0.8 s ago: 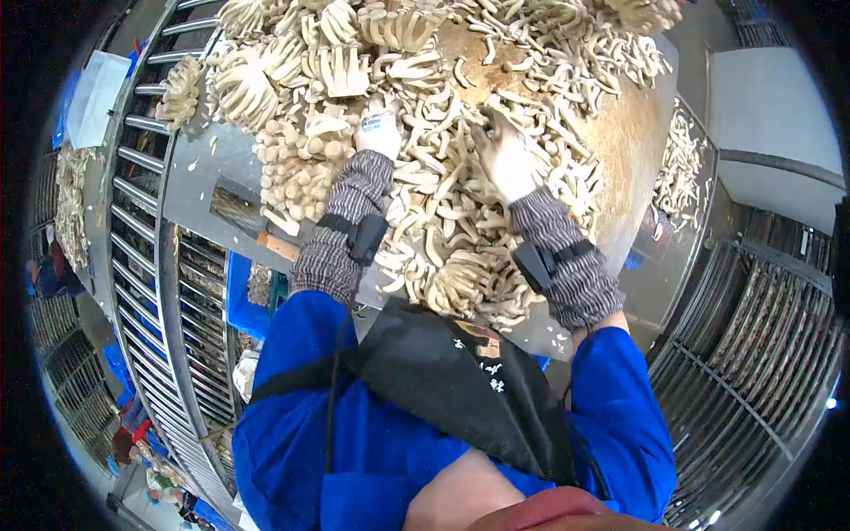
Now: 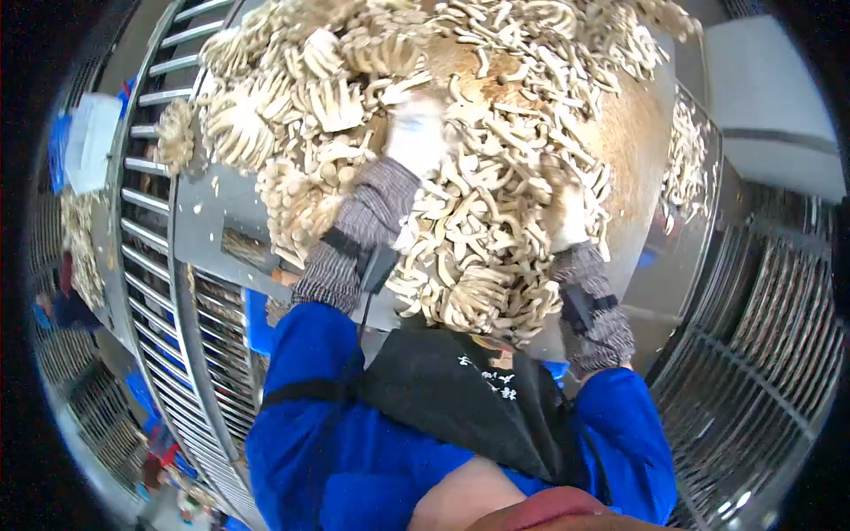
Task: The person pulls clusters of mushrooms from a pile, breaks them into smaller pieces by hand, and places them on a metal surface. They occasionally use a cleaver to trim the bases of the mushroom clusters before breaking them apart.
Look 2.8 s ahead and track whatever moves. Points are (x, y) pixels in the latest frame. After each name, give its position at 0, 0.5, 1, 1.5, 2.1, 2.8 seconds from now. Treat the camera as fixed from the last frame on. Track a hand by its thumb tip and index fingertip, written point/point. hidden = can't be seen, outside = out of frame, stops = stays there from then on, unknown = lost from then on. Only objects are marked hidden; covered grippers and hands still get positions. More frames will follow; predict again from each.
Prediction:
pile of loose mushroom pieces: (486, 199) (507, 213) (524, 219) (514, 185) (506, 176) (492, 179)
left hand: (451, 135)/(442, 115) (424, 143)/(421, 96) (457, 211)/(479, 194) (504, 256)/(501, 238) (453, 229)/(447, 222) (447, 253)/(437, 221)
right hand: (543, 173)/(548, 158) (622, 364)/(615, 366) (602, 321)/(608, 307) (525, 264)/(527, 239) (552, 238)/(553, 222) (518, 218)/(525, 207)

